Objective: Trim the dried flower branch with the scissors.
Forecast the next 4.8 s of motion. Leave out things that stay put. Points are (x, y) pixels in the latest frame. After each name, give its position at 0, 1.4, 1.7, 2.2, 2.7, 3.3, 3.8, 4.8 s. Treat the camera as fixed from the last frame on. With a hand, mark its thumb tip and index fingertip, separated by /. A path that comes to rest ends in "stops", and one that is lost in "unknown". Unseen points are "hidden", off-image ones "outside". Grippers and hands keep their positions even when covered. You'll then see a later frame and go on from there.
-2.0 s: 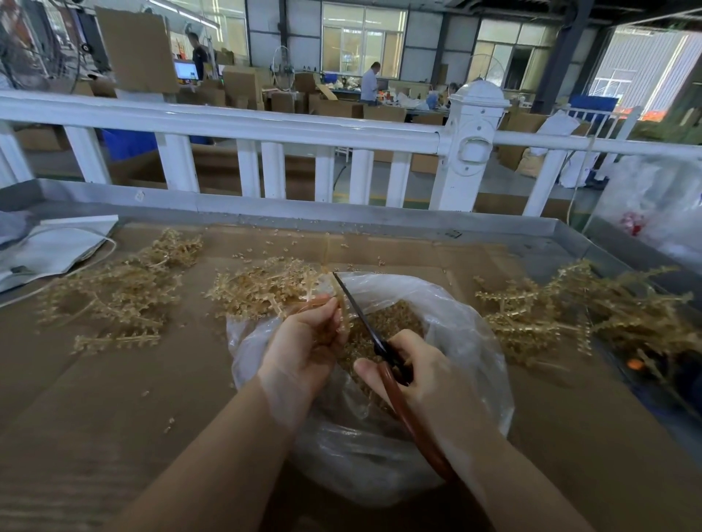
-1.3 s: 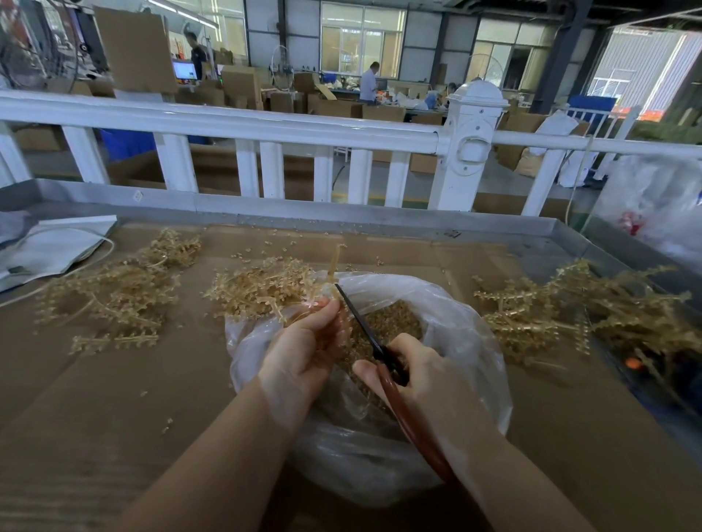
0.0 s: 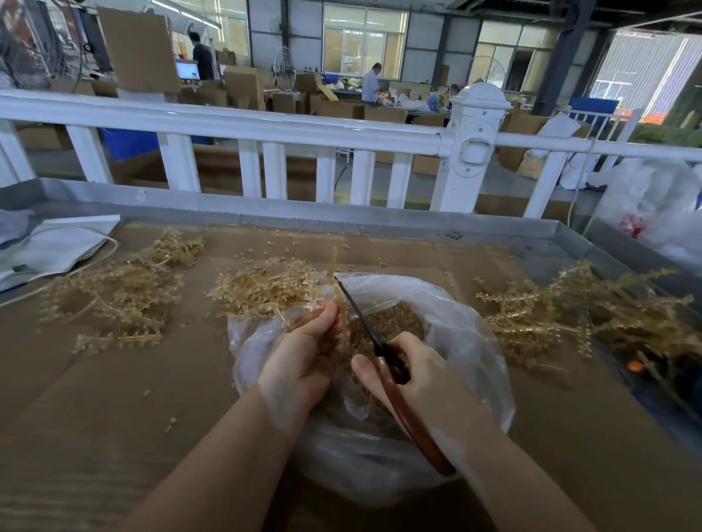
scissors with red-brown handles: (387, 358) (386, 358) (386, 357) (385, 357) (391, 335) (413, 316) (409, 323) (382, 369)
golden dried flower branch: (329, 291) (336, 295) (337, 295) (335, 294) (338, 297) (365, 304) (360, 305) (323, 284)
left hand: (343, 306)/(344, 307) (348, 316)/(349, 315) (350, 317)/(349, 316) (347, 318)/(346, 317) (347, 318)/(350, 316) (347, 304)/(374, 309) (361, 327)/(357, 320) (324, 309)/(319, 307)
right hand: (352, 354)/(380, 366) (352, 345)/(380, 360) (355, 342)/(380, 359) (354, 342)/(377, 358) (358, 325)/(374, 337) (397, 339)/(397, 315) (380, 320)/(390, 317) (349, 370)/(380, 370)

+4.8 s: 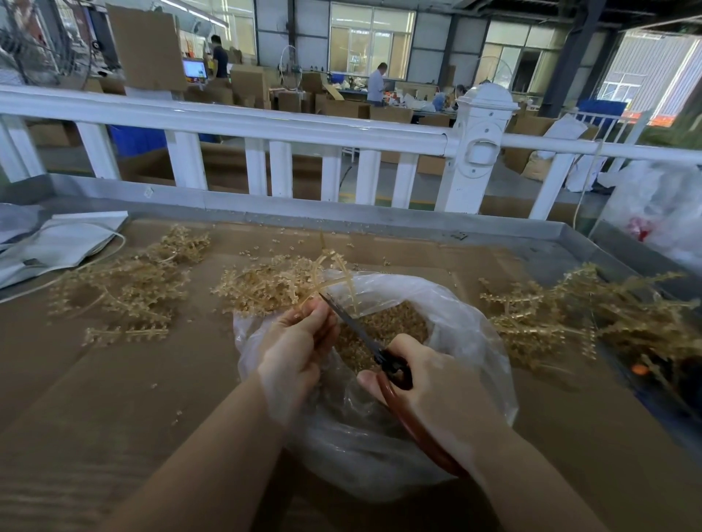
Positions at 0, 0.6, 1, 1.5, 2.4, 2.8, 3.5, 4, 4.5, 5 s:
golden dried flower branch: (329, 282) (331, 281) (335, 284) (337, 286) (338, 292) (335, 293) (335, 297) (338, 301) (334, 297) (329, 296)
left hand: (329, 307)/(325, 305) (332, 309)/(326, 307) (334, 313)/(327, 310) (338, 316)/(334, 312) (336, 313)/(340, 315) (330, 314)/(333, 317) (329, 308)/(330, 311) stops
right hand: (355, 367)/(385, 368) (357, 368)/(385, 371) (357, 368)/(384, 368) (354, 370)/(391, 373) (352, 372)/(392, 380) (351, 376)/(388, 379) (351, 387)/(393, 384) (359, 390)/(395, 376) (369, 390)/(403, 374) (370, 391)/(401, 376)

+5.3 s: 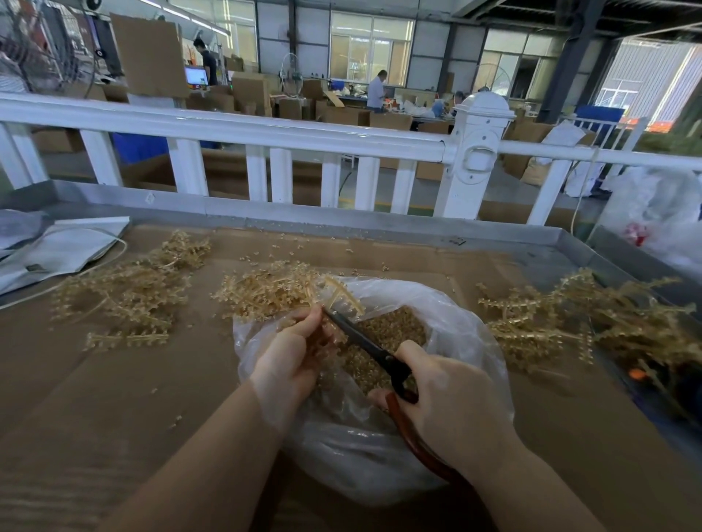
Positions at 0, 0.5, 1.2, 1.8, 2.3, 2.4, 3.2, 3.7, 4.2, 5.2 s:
scissors with red-brown handles: (395, 374) (392, 380) (399, 382) (401, 381) (394, 385) (395, 384) (389, 376) (370, 373) (365, 372) (365, 369)
left hand: (325, 308)/(325, 311) (319, 307)/(317, 308) (320, 309)/(317, 309) (322, 305)/(319, 308) (316, 306)/(310, 310) (319, 308)/(313, 311) (332, 323)/(334, 318) (330, 317)/(336, 317) (331, 314)/(339, 322) (326, 328)/(334, 329)
right hand: (363, 389)/(392, 375) (355, 380)/(382, 383) (361, 386)/(392, 386) (362, 389)/(400, 387) (357, 386)/(390, 389) (357, 384)/(389, 389) (354, 375)/(385, 383) (334, 366)/(369, 368) (328, 357)/(360, 357) (329, 357)/(360, 361)

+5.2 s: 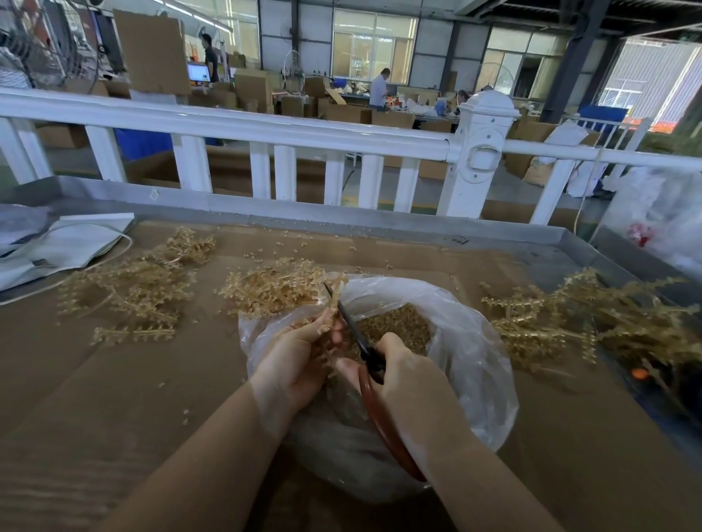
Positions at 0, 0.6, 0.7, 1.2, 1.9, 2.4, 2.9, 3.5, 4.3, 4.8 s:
scissors with red-brown handles: (371, 365) (375, 368) (376, 368) (377, 362) (411, 364) (401, 313) (390, 306) (410, 303) (417, 319) (406, 355)
golden dried flower branch: (330, 305) (317, 313) (319, 311) (323, 308) (344, 317) (369, 337) (365, 347) (367, 328) (373, 330) (352, 307)
left hand: (331, 324)/(339, 326) (321, 328)/(330, 318) (329, 328)/(332, 322) (329, 332)/(343, 325) (329, 313)/(330, 312) (356, 338)/(361, 330) (362, 340)/(366, 335) (353, 321)/(356, 318) (345, 319)/(339, 313) (325, 304)/(322, 297)
right hand: (335, 353)/(365, 357) (338, 361)/(370, 367) (338, 361)/(376, 370) (340, 353)/(377, 366) (397, 367)/(395, 357) (381, 329)/(387, 304) (373, 312)/(379, 296) (375, 299)/(390, 297) (391, 311)/(399, 313) (371, 351)/(391, 358)

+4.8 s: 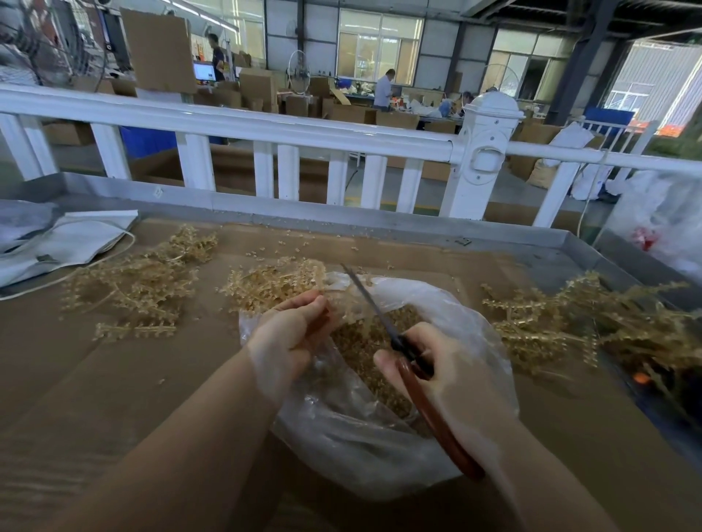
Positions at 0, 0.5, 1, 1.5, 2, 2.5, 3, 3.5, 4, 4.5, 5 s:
scissors with red-brown handles: (406, 355) (399, 379) (386, 372) (394, 366) (398, 362) (398, 361) (385, 380) (388, 386) (385, 383) (379, 379) (383, 374)
golden dried flower branch: (353, 306) (345, 276) (352, 314) (360, 316) (367, 306) (370, 311) stops
left hand: (326, 303)/(324, 297) (314, 293)/(310, 290) (327, 307)/(323, 308) (333, 307)/(329, 304) (336, 303)/(335, 295) (345, 325)/(338, 318) (343, 330)/(335, 317) (339, 327)/(333, 310) (338, 325)/(333, 311) (342, 332)/(337, 316) (348, 332)/(340, 317)
right hand: (371, 350)/(391, 358) (363, 371)/(388, 377) (351, 371)/(383, 375) (361, 356)/(381, 370) (367, 348)/(386, 371) (361, 352)/(386, 364) (345, 384)/(379, 364) (347, 396)/(381, 383) (347, 398)/(383, 381) (341, 388)/(378, 373) (349, 371)/(387, 367)

